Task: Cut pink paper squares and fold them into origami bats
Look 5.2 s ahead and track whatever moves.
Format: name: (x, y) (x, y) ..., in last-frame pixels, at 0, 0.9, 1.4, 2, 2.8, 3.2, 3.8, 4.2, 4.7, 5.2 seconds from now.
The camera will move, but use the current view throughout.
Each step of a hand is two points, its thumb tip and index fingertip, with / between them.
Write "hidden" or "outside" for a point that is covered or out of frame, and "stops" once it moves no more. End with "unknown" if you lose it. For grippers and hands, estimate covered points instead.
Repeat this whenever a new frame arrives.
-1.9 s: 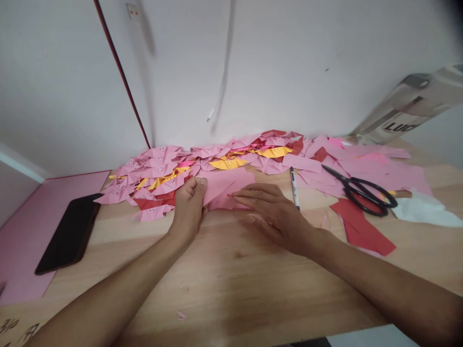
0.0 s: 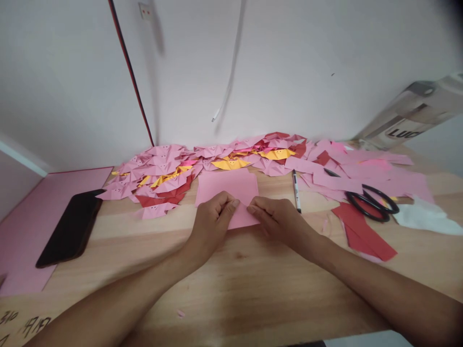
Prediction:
folded pink paper triangle: (239, 214) (243, 221) (248, 220) (252, 210) (248, 225) (244, 228) (232, 207) (237, 212) (245, 219) (250, 215)
left hand: (237, 201)/(235, 214) (244, 208)/(238, 220) (246, 213)/(243, 224) (246, 211)/(232, 226) (248, 213)/(248, 223) (244, 210)/(244, 221) (225, 193)/(225, 203) (231, 198)/(232, 207) (244, 210)/(241, 222) (244, 211)/(236, 224)
right hand: (249, 207)/(266, 222) (247, 211)/(257, 224) (251, 207)/(260, 221) (257, 197)/(276, 210) (247, 209)/(265, 225) (245, 213)/(266, 227) (249, 209)/(259, 227) (256, 197)/(260, 217) (247, 210)/(256, 221) (255, 202)/(270, 215)

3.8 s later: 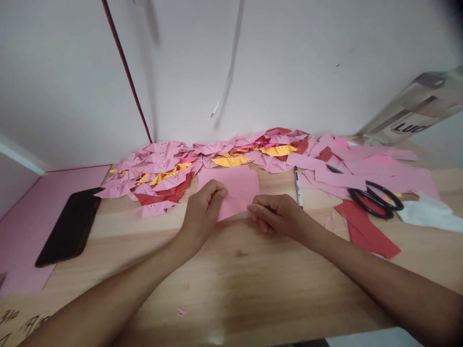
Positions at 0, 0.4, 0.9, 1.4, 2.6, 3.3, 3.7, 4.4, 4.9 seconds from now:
folded pink paper triangle: (233, 205) (237, 209) (246, 217) (251, 212) (247, 222) (240, 214) (244, 219) (243, 218) (241, 217)
left hand: (225, 191)/(226, 201) (232, 196)/(233, 204) (245, 208)/(242, 220) (244, 209)/(236, 222) (246, 209)/(244, 220) (236, 199)/(232, 213) (242, 205)/(239, 218) (242, 204)/(239, 217) (239, 201)/(236, 214)
right hand: (250, 207)/(261, 225) (257, 194)/(262, 215) (248, 208)/(257, 219) (256, 199)/(272, 213) (248, 211)/(259, 225) (249, 210)/(267, 225) (249, 211)/(259, 222) (247, 214)/(264, 226) (247, 213)/(269, 225)

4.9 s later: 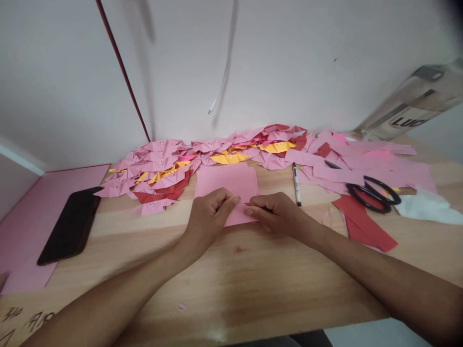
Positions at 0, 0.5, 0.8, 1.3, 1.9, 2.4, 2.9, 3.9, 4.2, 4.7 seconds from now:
folded pink paper triangle: (239, 213) (240, 214) (243, 212) (245, 207) (242, 197) (242, 195) (251, 209) (250, 205) (248, 208) (254, 215)
left hand: (237, 198)/(234, 211) (239, 200)/(235, 213) (242, 202)/(239, 211) (241, 202)/(236, 212) (231, 193)/(224, 206) (233, 195)/(231, 205) (243, 206)/(235, 217) (241, 197)/(234, 209) (240, 197)/(234, 210) (247, 200)/(233, 217)
right hand: (244, 210)/(266, 221) (245, 208)/(256, 219) (245, 205)/(264, 219) (247, 202)/(267, 215) (251, 196)/(268, 212) (251, 196)/(267, 212) (252, 197)/(261, 208) (257, 190)/(255, 203) (255, 194)/(246, 194) (254, 199)/(247, 198)

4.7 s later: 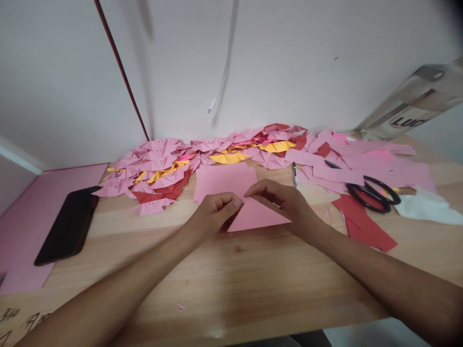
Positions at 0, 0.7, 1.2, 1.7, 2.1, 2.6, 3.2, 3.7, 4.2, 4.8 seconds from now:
folded pink paper triangle: (253, 215) (248, 204) (234, 200) (237, 196) (225, 216) (225, 230) stops
left hand: (247, 200)/(232, 217) (240, 206)/(241, 197) (243, 203)/(238, 206) (240, 199)/(231, 220) (207, 218)/(199, 190) (219, 247)/(223, 246) (218, 249)/(224, 247) (221, 249)/(226, 246) (222, 249)/(222, 255) (218, 239)/(218, 251)
right hand: (254, 199)/(247, 198) (257, 195)/(249, 190) (253, 202)/(243, 194) (254, 205)/(245, 206) (247, 228)/(240, 232) (235, 239)/(235, 242) (234, 228)/(239, 234) (236, 230)/(235, 236) (235, 230)/(241, 239) (236, 228)/(243, 238)

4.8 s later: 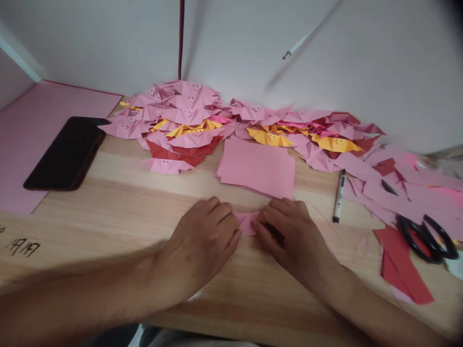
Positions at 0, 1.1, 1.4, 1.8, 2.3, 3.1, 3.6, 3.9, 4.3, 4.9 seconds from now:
left hand: (238, 227)/(232, 239) (235, 236)/(242, 236) (233, 240)/(241, 238) (238, 247)/(241, 247) (239, 246)/(251, 239) (236, 249)/(248, 240) (212, 251)/(228, 242) (232, 262)/(247, 247) (227, 257)/(242, 248) (229, 243)/(238, 236)
right hand: (258, 221)/(262, 234) (259, 219)/(265, 232) (258, 219)/(268, 230) (257, 218)/(267, 229) (259, 217)/(263, 224) (260, 269)/(248, 237) (256, 272)/(247, 240) (254, 271)/(246, 238) (280, 284)/(272, 246) (272, 240)/(267, 226)

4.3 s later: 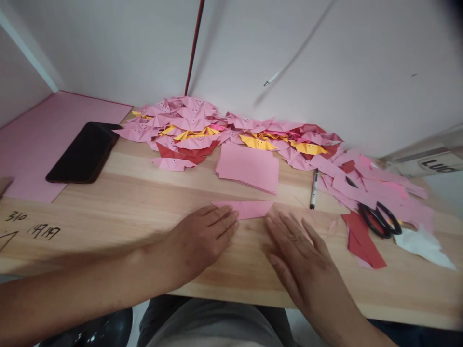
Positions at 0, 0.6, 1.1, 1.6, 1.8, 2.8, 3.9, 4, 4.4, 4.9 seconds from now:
left hand: (228, 234)/(239, 228) (229, 222)/(236, 216) (242, 216)/(237, 219) (243, 213)/(237, 218) (242, 213)/(237, 218) (241, 219)/(238, 226) (240, 215)/(236, 220) (240, 215)/(236, 220) (240, 214)/(235, 219) (235, 221)/(247, 221)
right hand: (270, 254)/(263, 223) (263, 221)/(259, 210) (263, 216)/(262, 225) (261, 218)/(262, 227) (261, 217)/(262, 226) (259, 226)/(257, 231) (258, 216)/(259, 225) (258, 216)/(259, 224) (257, 216)/(258, 223) (259, 215)/(259, 221)

